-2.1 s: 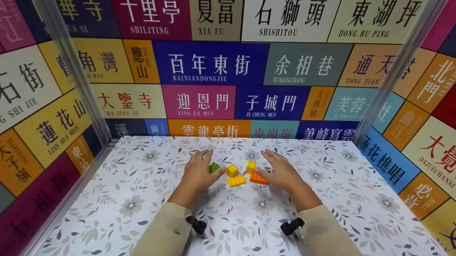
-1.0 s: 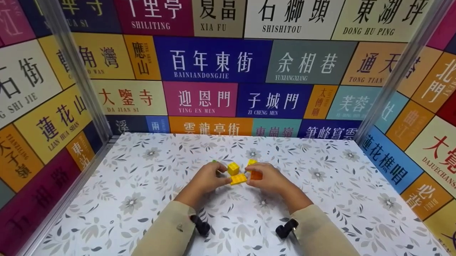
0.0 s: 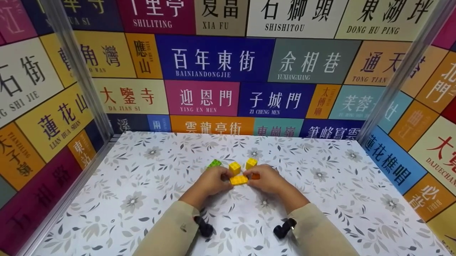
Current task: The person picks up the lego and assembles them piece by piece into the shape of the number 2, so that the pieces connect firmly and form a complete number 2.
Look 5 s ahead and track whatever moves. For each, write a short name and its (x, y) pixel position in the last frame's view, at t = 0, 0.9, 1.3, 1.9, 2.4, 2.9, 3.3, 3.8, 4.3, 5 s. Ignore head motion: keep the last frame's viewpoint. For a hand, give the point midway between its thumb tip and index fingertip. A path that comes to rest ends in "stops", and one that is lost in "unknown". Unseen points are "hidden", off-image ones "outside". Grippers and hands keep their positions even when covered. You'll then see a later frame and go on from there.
flat yellow rectangular lego brick: (239, 180) (236, 179) (232, 183) (231, 191) stops
left hand: (238, 179) (236, 176) (232, 180) (230, 188) stops
right hand: (249, 175) (248, 175) (244, 179) (242, 188) (243, 190) (246, 172) (253, 160) (254, 156) stops

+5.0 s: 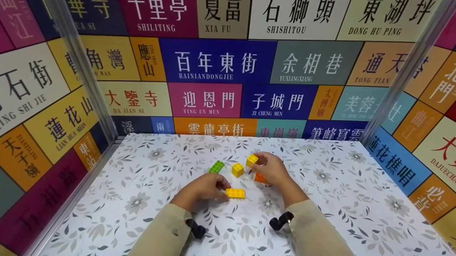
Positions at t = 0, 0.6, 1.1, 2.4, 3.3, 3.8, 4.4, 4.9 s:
yellow square lego brick: (252, 161) (246, 163) (240, 168) (231, 187) stops
right hand: (257, 156) (250, 158) (245, 164) (236, 181) stops

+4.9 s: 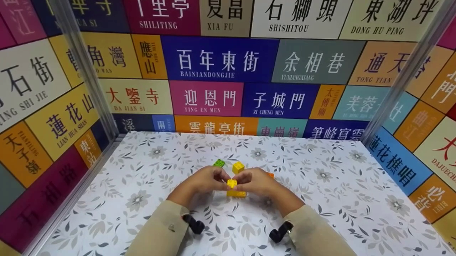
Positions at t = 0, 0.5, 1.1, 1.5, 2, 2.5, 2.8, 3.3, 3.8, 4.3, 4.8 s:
orange rectangular lego brick: (270, 175) (270, 175) (270, 175) (270, 175) (270, 175) (265, 176) (265, 176) (264, 175) (260, 171) (250, 171) (244, 175)
right hand: (238, 181) (237, 181) (242, 174) (259, 165) (276, 167) (273, 172) (273, 173) (273, 172) (269, 168) (258, 167) (251, 171)

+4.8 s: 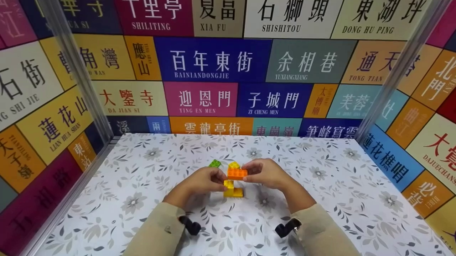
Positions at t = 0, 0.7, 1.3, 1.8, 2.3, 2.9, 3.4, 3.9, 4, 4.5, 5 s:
right hand: (247, 171) (244, 175) (243, 177) (244, 178) (243, 177) (243, 178) (243, 178) (243, 177) (245, 175) (246, 164) (240, 163)

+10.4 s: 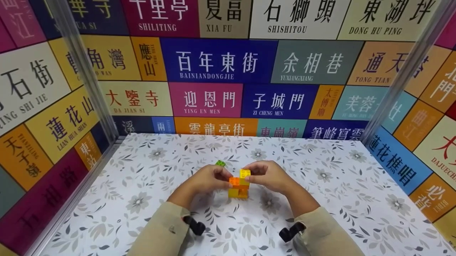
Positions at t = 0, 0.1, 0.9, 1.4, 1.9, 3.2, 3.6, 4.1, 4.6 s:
right hand: (249, 171) (248, 171) (249, 171) (249, 170) (250, 167) (231, 159) (226, 161) stops

